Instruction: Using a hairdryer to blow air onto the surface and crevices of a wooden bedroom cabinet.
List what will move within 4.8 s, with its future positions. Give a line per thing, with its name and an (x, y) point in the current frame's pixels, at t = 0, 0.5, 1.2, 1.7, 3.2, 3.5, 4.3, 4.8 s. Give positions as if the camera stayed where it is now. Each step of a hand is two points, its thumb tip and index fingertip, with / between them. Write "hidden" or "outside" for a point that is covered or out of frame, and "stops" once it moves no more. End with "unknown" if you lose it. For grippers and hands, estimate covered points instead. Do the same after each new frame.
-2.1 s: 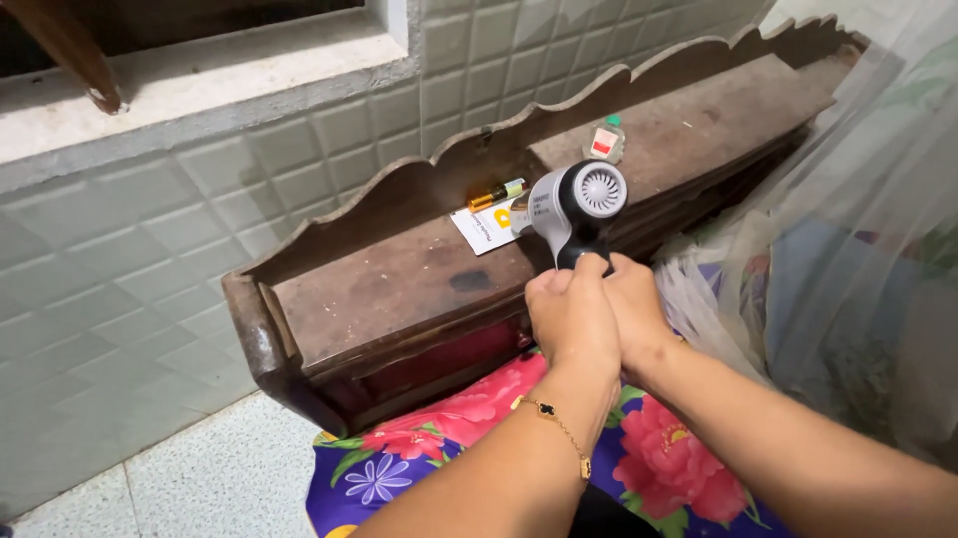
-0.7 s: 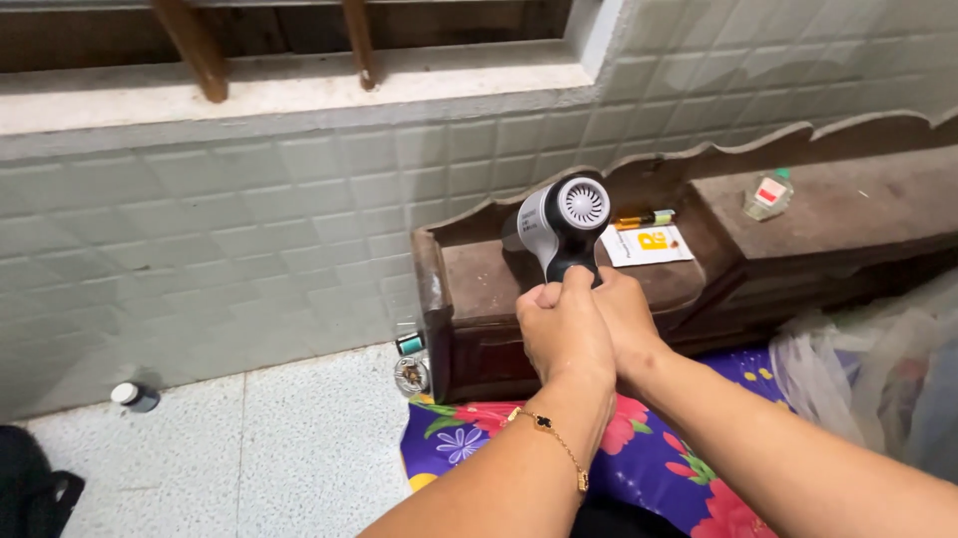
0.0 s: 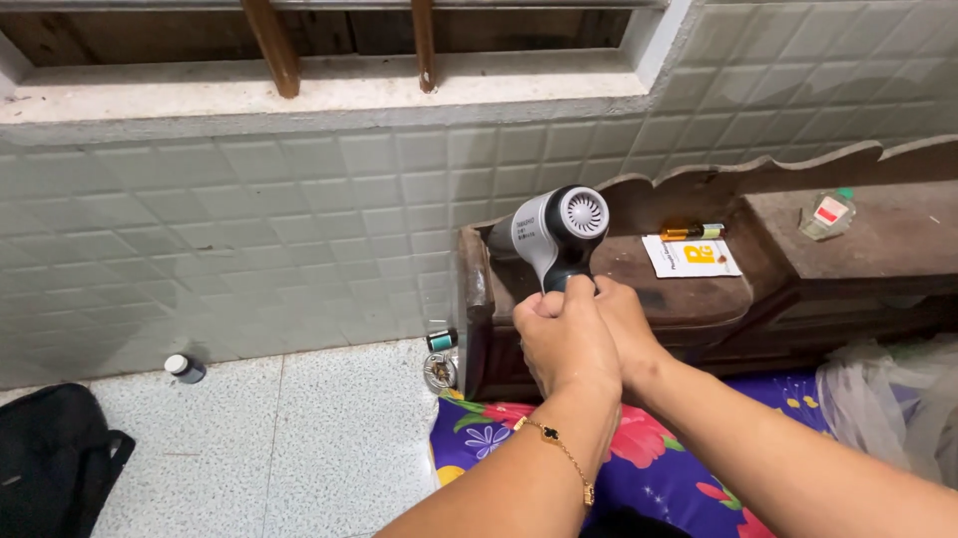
white and black handheld hairdryer: (557, 230) (644, 226) (610, 227) (563, 229) (647, 226) (764, 241) (861, 390) (849, 381)
left hand: (582, 278)/(547, 297) (665, 277)/(627, 290) (630, 279)/(592, 293) (587, 278)/(555, 297) (669, 284)/(614, 294) (772, 320)/(708, 305) (885, 443)/(834, 435) (867, 424)/(818, 418)
right hand: (557, 301)/(569, 307) (622, 295)/(633, 302) (595, 299)/(610, 304) (558, 297)/(558, 305) (625, 302)/(625, 313) (697, 324)/(700, 340) (823, 437)/(814, 442) (811, 417)/(810, 428)

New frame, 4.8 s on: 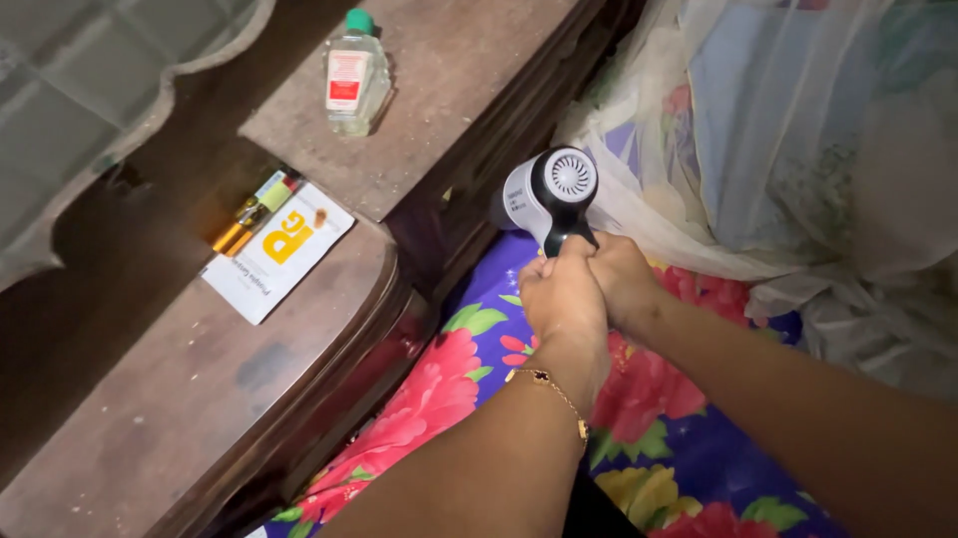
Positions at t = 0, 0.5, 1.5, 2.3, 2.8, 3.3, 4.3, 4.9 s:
white and black handheld hairdryer: (549, 196) (514, 264) (584, 189) (597, 182) (623, 176) (654, 186) (785, 370) (730, 331)
left hand: (586, 240)/(556, 253) (561, 287)/(527, 316) (615, 222)/(595, 235) (631, 210)/(625, 227) (654, 203)/(636, 219) (690, 224)/(666, 241) (771, 362)/(738, 335) (724, 376)/(686, 387)
right hand: (548, 264)/(558, 269) (543, 307)/(535, 314) (577, 243)/(568, 250) (593, 239)/(587, 242) (599, 264)/(592, 262) (660, 272)/(652, 263) (735, 337)/(724, 344) (694, 352)/(682, 358)

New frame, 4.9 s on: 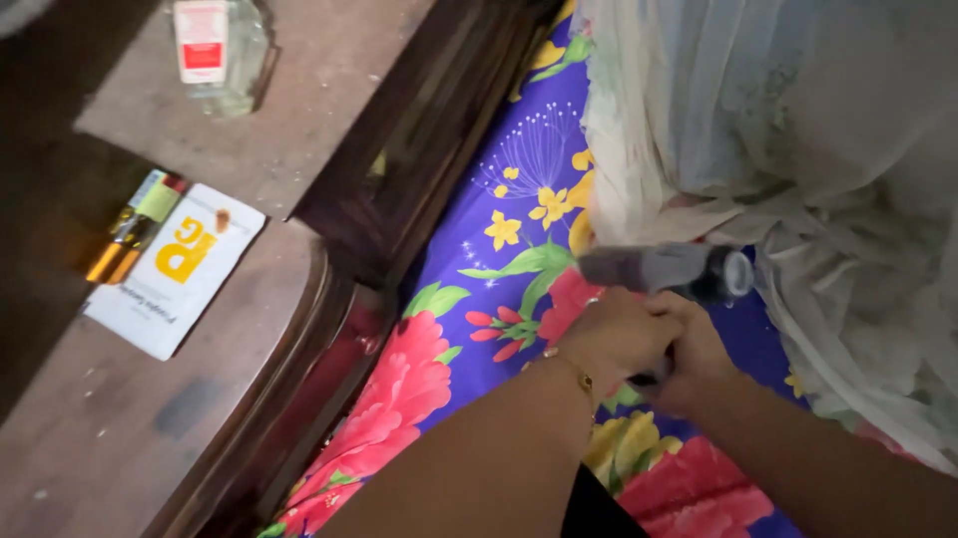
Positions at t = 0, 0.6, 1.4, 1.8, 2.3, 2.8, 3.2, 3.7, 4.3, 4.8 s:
white and black handheld hairdryer: (684, 273) (682, 239) (530, 163) (570, 143) (540, 214) (544, 216) (517, 225) (524, 146) (539, 209) (652, 52)
left hand: (682, 326)/(646, 341) (731, 311)/(650, 294) (589, 187)/(539, 208) (614, 189)/(601, 204) (602, 242)/(553, 261) (608, 256)/(548, 276) (597, 244)/(575, 274) (594, 163)/(601, 201) (606, 235)/(590, 266) (720, 149)/(628, 140)
right hand: (651, 300)/(639, 309) (668, 301)/(650, 306) (549, 220)/(534, 238) (571, 246)/(556, 252) (563, 272)/(552, 261) (562, 281)/(551, 280) (559, 287)/(555, 279) (564, 196)/(562, 193) (565, 269)/(573, 261) (617, 172)/(598, 182)

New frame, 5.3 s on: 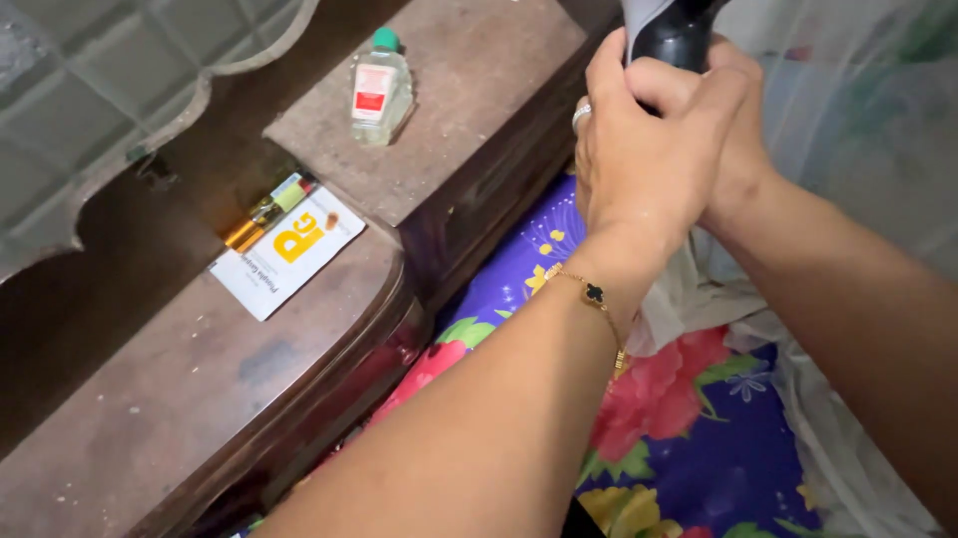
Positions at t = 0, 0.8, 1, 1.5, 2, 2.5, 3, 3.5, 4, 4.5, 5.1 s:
white and black handheld hairdryer: (668, 22) outside outside outside outside outside outside outside outside outside outside
left hand: (746, 74)/(609, 30) (646, 49)/(555, 24) (614, 56)/(545, 36) (613, 71)/(567, 41) outside outside outside outside outside outside outside
right hand: (604, 113)/(600, 120) (581, 51)/(558, 69) (560, 55)/(536, 67) (560, 63)/(571, 65) outside outside outside outside outside outside outside

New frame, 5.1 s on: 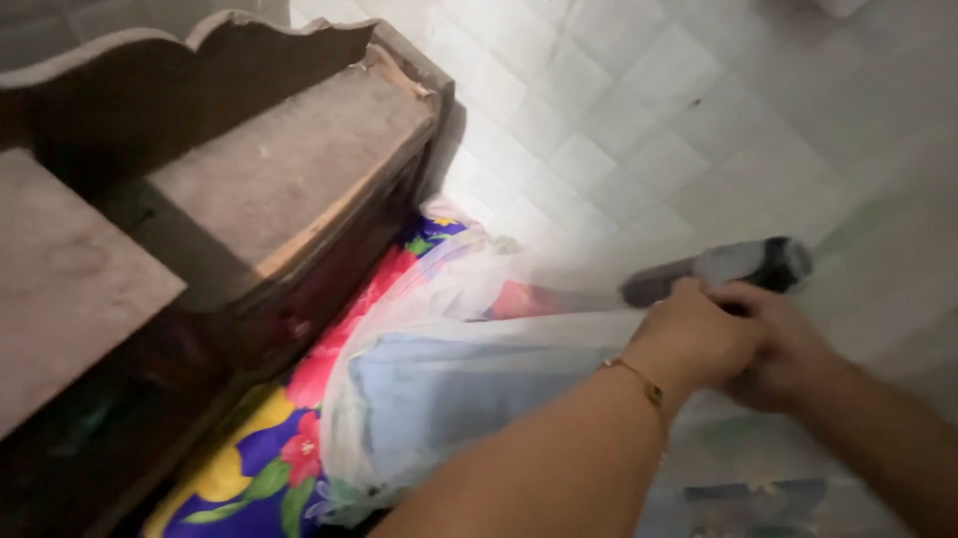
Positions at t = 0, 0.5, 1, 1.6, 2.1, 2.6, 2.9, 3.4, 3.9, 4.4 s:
white and black handheld hairdryer: (737, 267) (627, 166) (473, 135) (449, 119) (430, 100) (382, 61) (385, 38) (403, 14) (396, 23) (423, 9)
left hand: (761, 326)/(683, 297) (720, 209)/(594, 222) (579, 177)/(465, 200) (534, 166)/(425, 193) (511, 152)/(418, 171) (532, 80)/(392, 143) (554, 68)/(386, 122) (545, 58)/(383, 112) (543, 46)/(380, 124) (472, 43)/(417, 126)
right hand: (711, 312)/(705, 309) (621, 232)/(613, 254) (512, 239)/(507, 236) (461, 230)/(456, 229) (439, 194)/(428, 206) (448, 170)/(431, 175) (464, 167)/(452, 172) (450, 152)/(434, 166) (461, 132)/(428, 144) (460, 135)/(440, 160)

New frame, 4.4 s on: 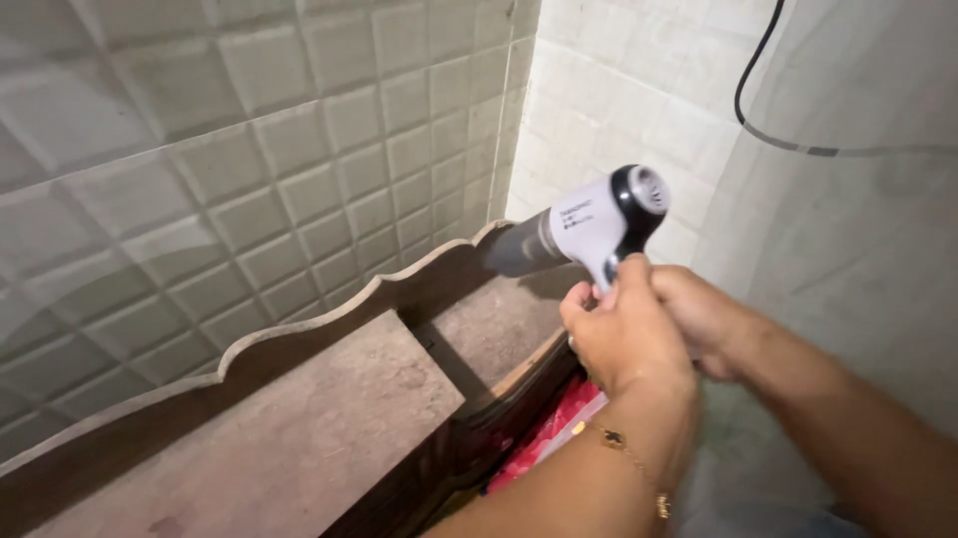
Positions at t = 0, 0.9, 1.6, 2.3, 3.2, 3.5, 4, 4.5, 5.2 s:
white and black handheld hairdryer: (600, 224) (595, 229) (594, 227) (606, 235) (636, 233) (629, 250) (617, 258) (614, 252) (658, 265)
left hand: (638, 251)/(589, 291) (641, 250)/(586, 290) (645, 247)/(597, 282) (666, 261)/(604, 275) (704, 272)/(617, 279) (689, 271)/(639, 286) (677, 279)/(611, 306) (656, 278)/(608, 311) (692, 291)/(667, 318)
right hand: (619, 298)/(602, 314) (627, 292)/(609, 307) (632, 296)/(604, 295) (639, 294)/(613, 309) (642, 300)/(627, 316) (645, 291)/(627, 312) (637, 308)/(618, 324) (630, 303)/(612, 319) (656, 302)/(645, 320)

